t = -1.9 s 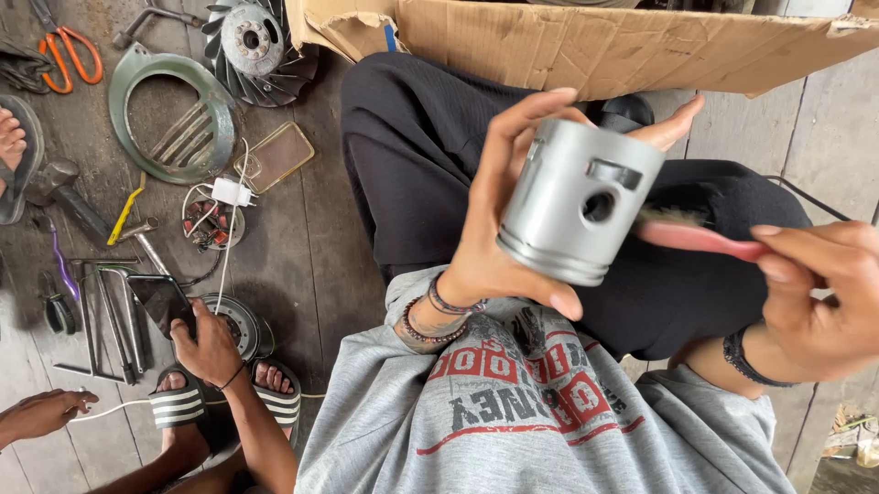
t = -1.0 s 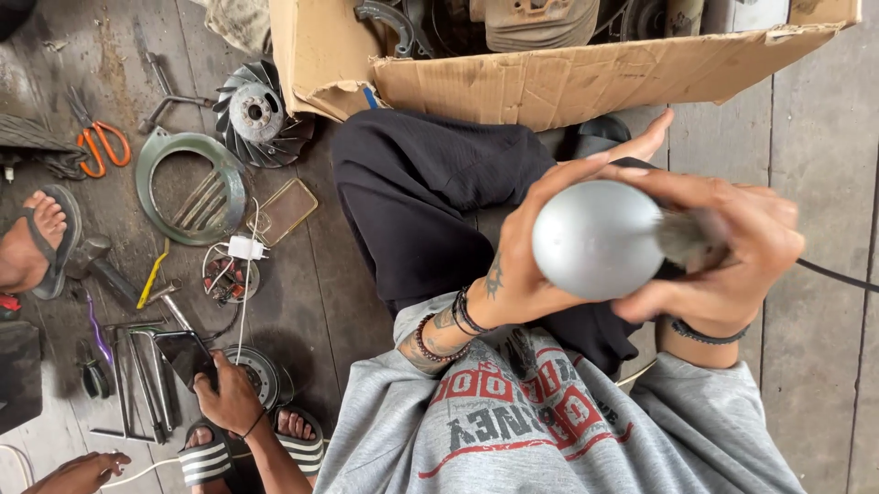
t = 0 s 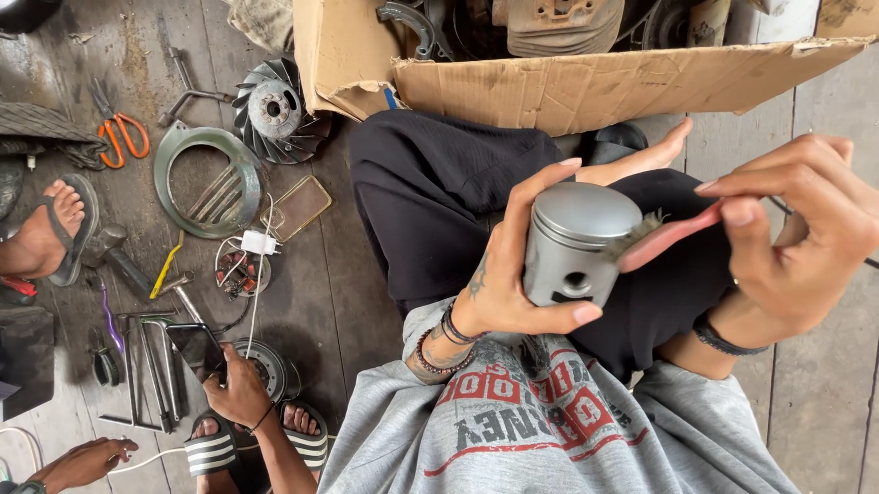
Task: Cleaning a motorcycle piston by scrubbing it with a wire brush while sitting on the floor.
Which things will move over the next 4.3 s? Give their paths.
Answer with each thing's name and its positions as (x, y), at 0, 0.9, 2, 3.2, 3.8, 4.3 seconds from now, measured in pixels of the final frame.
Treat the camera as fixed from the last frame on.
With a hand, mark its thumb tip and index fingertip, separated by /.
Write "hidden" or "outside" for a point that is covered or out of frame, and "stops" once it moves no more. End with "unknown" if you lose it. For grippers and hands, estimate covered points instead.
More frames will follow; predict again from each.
silver motorcycle piston: (581, 244) (569, 224) (573, 248) (566, 221) (551, 217) (547, 216)
red-handled wire brush: (707, 218) (685, 229) (689, 251) (716, 219) (667, 229) (671, 227)
left hand: (594, 309)/(569, 166) (608, 261)/(533, 160) (583, 321)/(567, 180) (582, 286)/(518, 144) (587, 247)/(523, 164) (581, 239)/(517, 162)
right hand: (711, 192)/(713, 191) (675, 217)/(705, 197) (684, 245)/(709, 219) (714, 199)/(727, 197) (658, 210)/(678, 194) (662, 208)/(685, 191)

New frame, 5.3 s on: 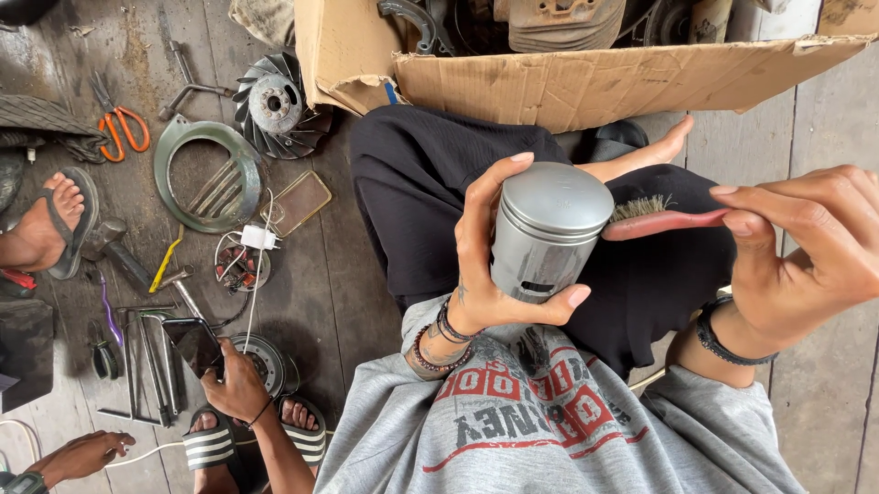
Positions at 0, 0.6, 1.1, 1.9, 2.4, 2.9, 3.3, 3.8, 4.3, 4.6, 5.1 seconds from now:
silver motorcycle piston: (549, 231) (561, 216) (561, 197) (617, 240) (667, 265) (650, 263) (655, 266) (671, 267) (661, 275) (675, 272) (676, 274)
red-handled wire brush: (714, 218) (687, 231) (660, 231) (762, 228) (833, 223) (809, 235) (820, 223) (823, 148) (756, 179) (776, 146) (803, 128)
left hand: (580, 288)/(521, 160) (587, 245)/(545, 159) (572, 213)/(531, 176) (641, 289)/(598, 187) (698, 283)/(696, 210) (680, 278)/(694, 208) (686, 275)/(691, 207) (691, 274)/(690, 209) (666, 254)/(679, 204) (684, 272)/(683, 216) (691, 277)/(683, 214)
right hand: (704, 196)/(723, 187) (674, 218)/(700, 198) (648, 209)/(677, 215) (797, 218)/(736, 204) (764, 196)/(763, 212) (719, 240)/(712, 245) (725, 244)/(717, 243) (738, 149)/(758, 135) (665, 194)/(671, 202) (693, 138)/(712, 145) (723, 122)/(750, 109)

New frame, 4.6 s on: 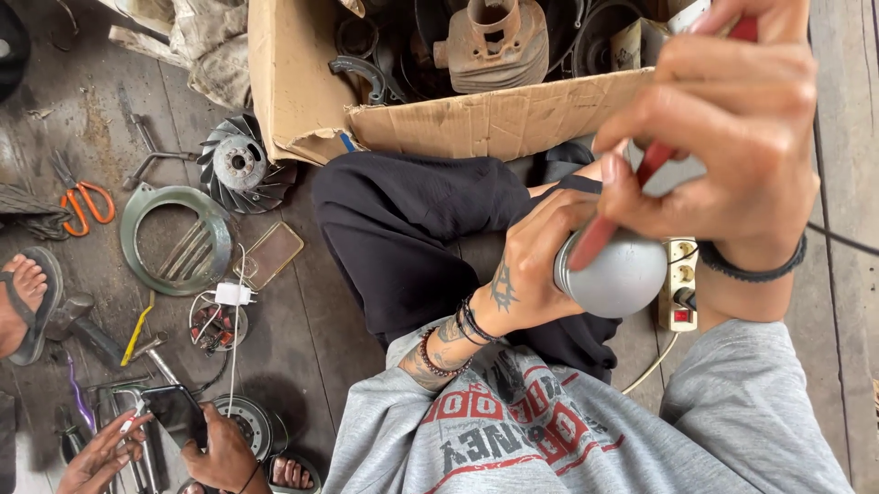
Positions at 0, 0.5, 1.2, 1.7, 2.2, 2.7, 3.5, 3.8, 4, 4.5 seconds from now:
silver motorcycle piston: (611, 270) (613, 271) (602, 266) (602, 266) (600, 262) stops
red-handled wire brush: (659, 151) (685, 133) (734, 167) (684, 249) (685, 227) (692, 242) (701, 302) (706, 291) (694, 259) (720, 202)
right hand: (595, 152)/(609, 156) (622, 134)/(641, 121) (717, 195)/(707, 140) (696, 256)/(675, 233) (701, 235)/(674, 210) (710, 246)/(687, 235) (707, 308)/(676, 299) (714, 322)/(688, 284) (708, 264)/(672, 253) (676, 181)/(660, 197)

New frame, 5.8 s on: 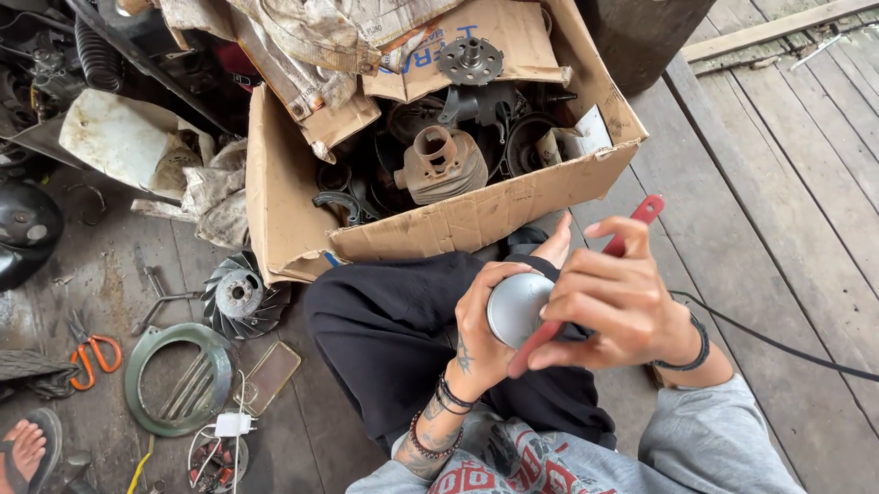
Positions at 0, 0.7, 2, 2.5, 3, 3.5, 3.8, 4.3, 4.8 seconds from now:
silver motorcycle piston: (521, 310) (533, 305) (539, 299) (533, 308) (533, 307) (537, 312) (538, 313) (538, 316) (531, 316)
red-handled wire brush: (588, 284) (611, 282) (635, 220) (615, 269) (627, 243) (644, 235) (637, 231) (612, 237) (599, 257)
right hand: (518, 348)/(554, 320) (537, 347)/(573, 322) (569, 284)/(603, 259) (549, 353)/(577, 311) (562, 316)/(588, 281) (570, 309)/(606, 272) (556, 292)/(599, 267) (522, 290)/(559, 271) (515, 340)/(551, 308)

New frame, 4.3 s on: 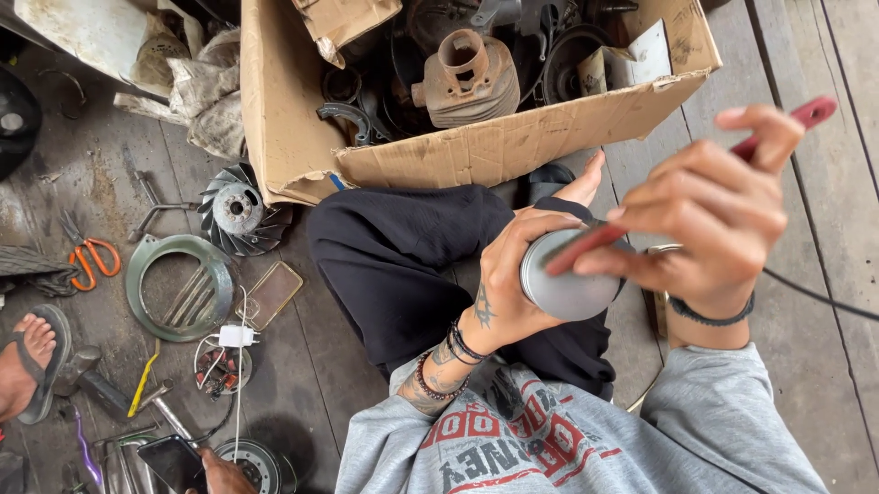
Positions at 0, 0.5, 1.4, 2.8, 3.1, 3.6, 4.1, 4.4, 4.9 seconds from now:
silver motorcycle piston: (570, 274) (562, 274) (574, 272) (563, 253) (561, 263) (563, 265) (567, 268) (577, 267) (574, 266)
red-handled wire brush: (687, 188) (665, 214) (719, 242) (668, 237) (666, 232) (682, 220) (692, 219) (693, 230) (686, 225)
left hand: (600, 280)/(574, 220) (605, 280)/(576, 227) (596, 285)/(576, 220) (504, 224)/(554, 212) (515, 245)/(581, 204) (521, 238)/(592, 211) (524, 242)/(595, 213) (546, 261)/(588, 207) (536, 245)/(593, 210)
right hand: (561, 248)/(607, 226) (548, 307)/(594, 271) (598, 319)/(649, 291) (634, 245)/(648, 247) (621, 239)/(621, 271) (648, 223)/(651, 242) (657, 214)/(663, 239) (654, 226)/(657, 256) (647, 223)/(662, 238)

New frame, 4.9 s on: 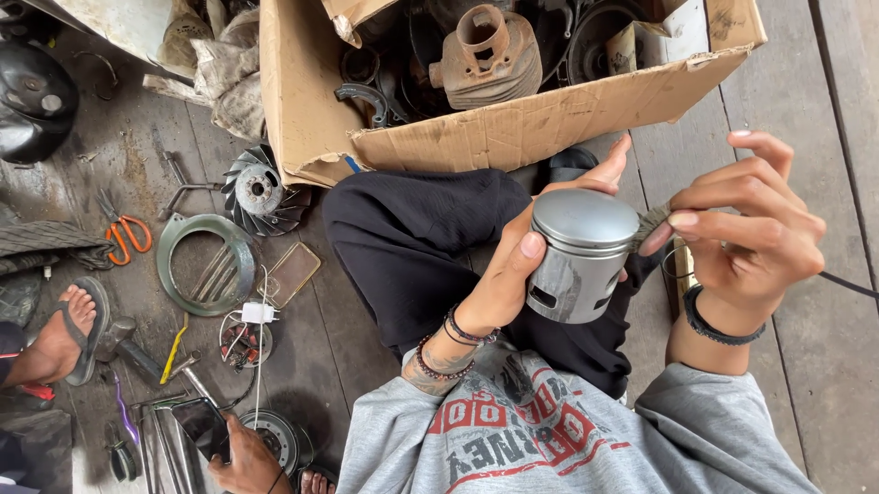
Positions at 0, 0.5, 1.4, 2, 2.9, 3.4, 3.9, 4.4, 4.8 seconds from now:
silver motorcycle piston: (581, 255) (585, 260) (581, 258) (576, 268) (580, 264) (581, 265) (568, 265) (577, 258) (564, 244)
red-handled wire brush: (703, 213) (699, 243) (697, 217) (724, 228) (719, 223) (711, 224) (735, 203) (714, 219) (691, 234)
left hand: (541, 234)/(603, 196) (555, 256)/(605, 203) (541, 239)/(607, 195) (582, 324)/(601, 204) (576, 295)/(569, 182) (575, 300)/(578, 188) (551, 295)/(568, 184) (570, 284)/(561, 167) (535, 246)/(554, 162)
right hand: (661, 211)/(677, 226) (668, 241)/(675, 262) (666, 217)/(686, 224) (685, 215)/(680, 251) (672, 213)/(669, 245) (671, 222)/(678, 245) (674, 204)/(677, 226) (661, 212)/(666, 240) (636, 253)/(638, 268)

